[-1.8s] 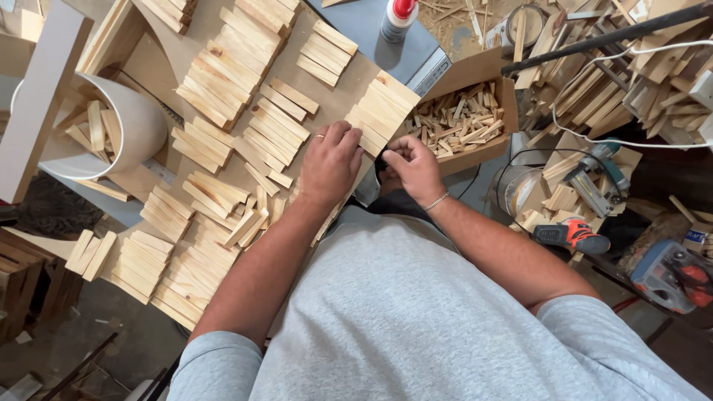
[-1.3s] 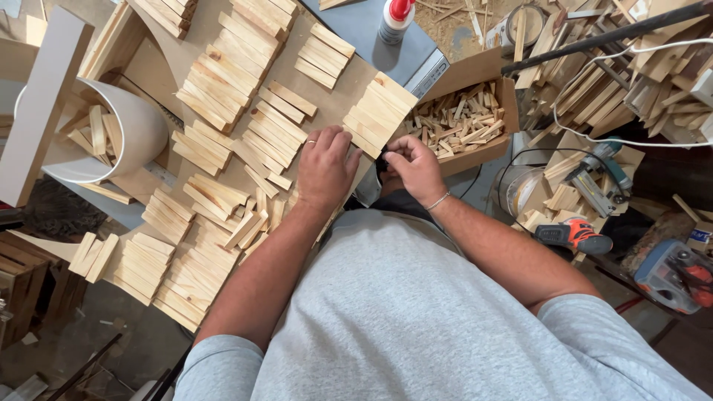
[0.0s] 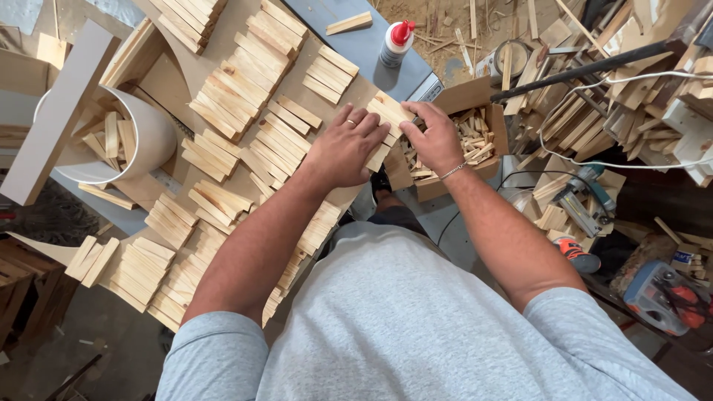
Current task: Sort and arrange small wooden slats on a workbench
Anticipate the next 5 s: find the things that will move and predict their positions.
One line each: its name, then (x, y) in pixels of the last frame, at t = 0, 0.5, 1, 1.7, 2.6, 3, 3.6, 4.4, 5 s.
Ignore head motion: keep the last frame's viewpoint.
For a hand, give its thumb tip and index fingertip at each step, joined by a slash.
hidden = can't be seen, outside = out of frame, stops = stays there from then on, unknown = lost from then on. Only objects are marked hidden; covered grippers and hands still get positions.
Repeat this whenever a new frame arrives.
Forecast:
bunch of pale wooden slats: (384, 118) (386, 117) (380, 121) (174, 129) (169, 195) (167, 220) stops
pale wooden slat: hidden hidden hidden (373, 133) (144, 155) hidden hidden hidden hidden
pale wooden slat: hidden hidden hidden hidden hidden (230, 246) (229, 241) (372, 163) (364, 156)
thin wooden slat: hidden hidden hidden hidden hidden (239, 251) (243, 244) (285, 215) hidden
left hand: (361, 173)/(386, 129) (366, 176)/(384, 134) (363, 176)/(378, 141) (194, 161)/(151, 130) (142, 196)/(100, 190) (222, 263)/(210, 261) (232, 252)/(227, 249) (275, 221)/(273, 215) (345, 155)/(348, 146)
right hand: (400, 123)/(402, 104) (399, 122)/(402, 103) (402, 126)/(414, 109) (386, 154)/(389, 140) (165, 165)/(174, 152) (236, 178)/(241, 165) (251, 230)/(241, 229) (386, 180)/(388, 171) (385, 150)/(380, 144)

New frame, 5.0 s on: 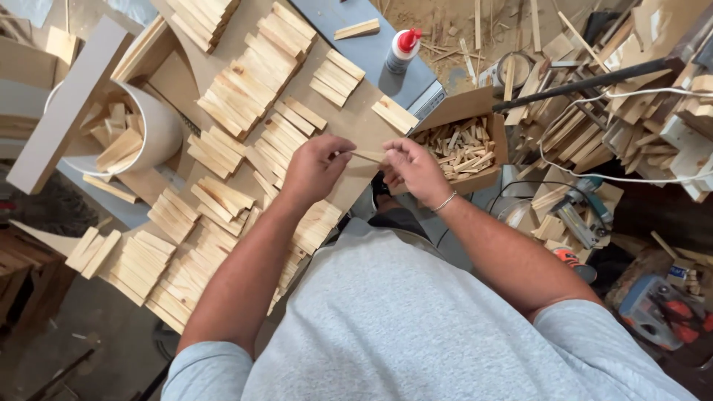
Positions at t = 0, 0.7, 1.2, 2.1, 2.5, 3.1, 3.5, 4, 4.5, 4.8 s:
pale wooden slat: (369, 157) (385, 128) (385, 125) (311, 98) (302, 101) hidden hidden hidden hidden hidden
wooden slat with reddish-brown streak: hidden hidden hidden (208, 198) (208, 198) (208, 198) (215, 202) (314, 167) (320, 100) (313, 95)
left hand: (350, 155)/(353, 146) (389, 161)/(385, 137) (404, 145)/(392, 123) (303, 207)/(292, 200) (256, 233)/(246, 230) (193, 228)/(190, 220) (193, 227)/(190, 221) (223, 209)/(206, 208) (226, 203)/(203, 202) (228, 205)/(200, 207)
right hand: (390, 151)/(385, 146) (417, 140)/(416, 142) (413, 116)/(413, 101) (327, 114)/(329, 106) (329, 114)/(325, 109) (244, 221)/(231, 203) (238, 211)/(241, 194) (336, 173)/(333, 168) (337, 110)/(343, 108) (341, 93)/(340, 90)

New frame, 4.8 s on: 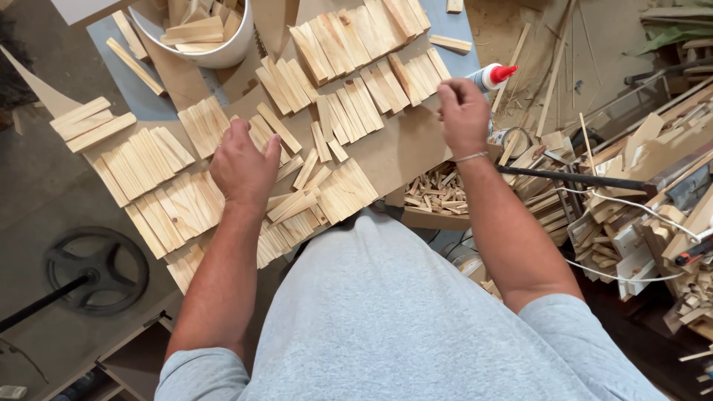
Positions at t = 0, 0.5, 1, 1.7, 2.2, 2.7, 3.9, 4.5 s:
long pale wooden slat: hidden (270, 123) (350, 159) (442, 139) (393, 149) (280, 89) (281, 80) (281, 80)
pale wooden slat: hidden hidden hidden hidden hidden (284, 209) (295, 206) (335, 192)
short flat wooden slat: hidden hidden hidden hidden hidden hidden (286, 201) (263, 184)
left hand: (277, 141)/(249, 130) (277, 145)/(258, 126) (365, 171)/(354, 161) (351, 156)/(354, 155) (234, 136)/(240, 138) (213, 177)/(220, 179) (296, 220)/(285, 196) (269, 196)/(253, 178)
right hand: (443, 87)/(442, 85) (395, 150)/(394, 145) (367, 181)/(368, 169) (446, 165)/(457, 160) (410, 167)/(422, 159) (299, 120)/(315, 114) (328, 203)/(314, 185) (359, 193)/(358, 183)

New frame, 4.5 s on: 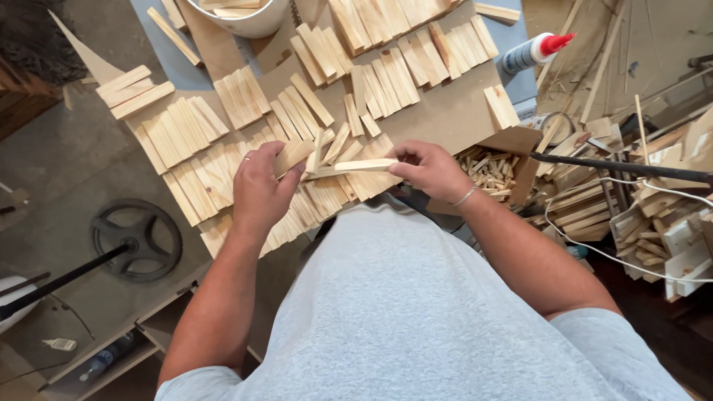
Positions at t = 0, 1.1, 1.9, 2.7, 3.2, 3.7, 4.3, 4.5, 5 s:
pale wooden slat: (367, 166) (356, 150) (358, 157) (385, 188) (364, 98) (348, 25) (337, 28) (337, 28) hidden
short flat wooden slat: (294, 157) (323, 140) (328, 145) (357, 193) (301, 182) (281, 204) (289, 197) (322, 180) (352, 147)
pale wooden slat: hidden hidden hidden hidden hidden hidden hidden (340, 169) (400, 162)
left hand: (300, 169)/(285, 150) (331, 141)/(335, 139) (337, 149)/(338, 144) (370, 218)/(367, 197) (319, 197)/(306, 174) (296, 214)/(286, 197) (306, 210)/(295, 193) (344, 193)/(324, 177) (361, 154)/(359, 154)
right hand: (390, 170)/(390, 159) (376, 160)/(373, 140) (373, 161)/(372, 149) (393, 193)/(377, 188) (406, 86)/(410, 84) (368, 34)/(376, 28) (369, 30)/(377, 34) (352, 155)/(347, 144) (424, 172)/(426, 152)

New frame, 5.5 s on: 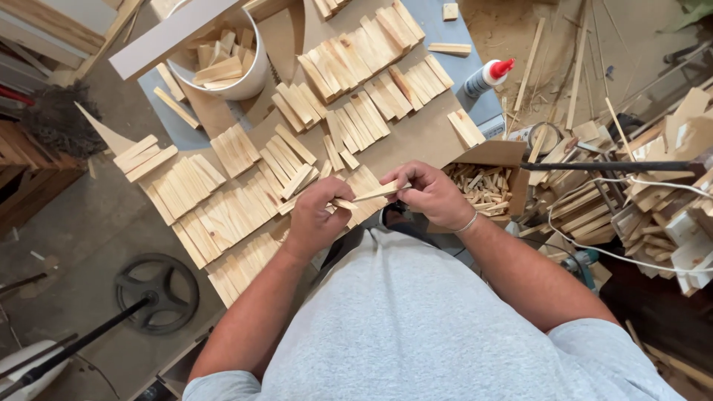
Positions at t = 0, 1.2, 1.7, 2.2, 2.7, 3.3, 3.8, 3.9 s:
short flat wooden slat: (343, 204) (258, 225) (248, 226) (243, 234) (261, 226) (333, 192) (391, 183) (416, 166)
pale wooden slat: (377, 193) (315, 74) (301, 95) (305, 95) (312, 99) stops
left hand: (350, 203)/(354, 201) (253, 212)/(268, 214) (248, 216)/(260, 219) (242, 224)/(256, 226) (253, 225)/(273, 215) (331, 195)/(333, 182) (388, 178)/(387, 188) (390, 172)/(388, 165)
right hand: (398, 193)/(399, 186) (328, 92)/(332, 84) (306, 108)/(310, 103) (310, 112)/(314, 107) (300, 126)/(307, 123) (351, 184)/(340, 186) (400, 199)/(404, 186) (421, 183)/(429, 181)

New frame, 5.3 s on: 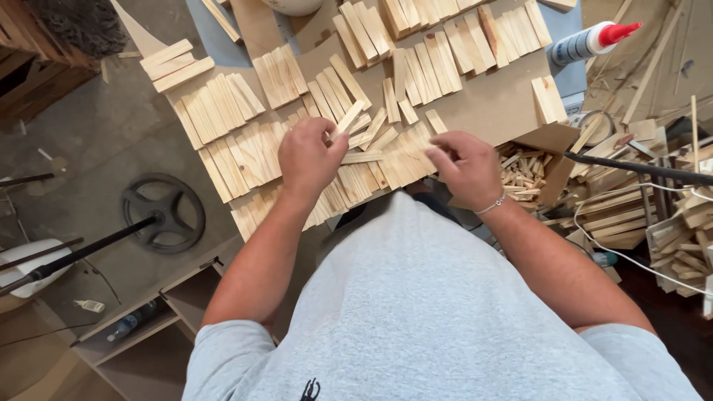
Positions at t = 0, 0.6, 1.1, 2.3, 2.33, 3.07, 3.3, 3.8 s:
pale wooden slat: (346, 120) (470, 117) (527, 107) stops
wooden slat with visible grain: hidden hidden (344, 146) (347, 144) (346, 143) (445, 127) (478, 118) (475, 117)
left hand: (349, 138)/(335, 136) (375, 154)/(377, 139) (306, 132)/(311, 124) (328, 163)/(323, 149) (330, 163)/(323, 150) (387, 169)/(391, 166) (345, 167)/(334, 155) (360, 166)/(353, 158)
right hand: (428, 148)/(430, 141) (474, 136)/(481, 137) (556, 105)/(568, 97) (480, 137)/(477, 137) (472, 140)/(469, 139) (431, 150)/(434, 155) (468, 143)/(482, 138) (477, 131)/(485, 126)

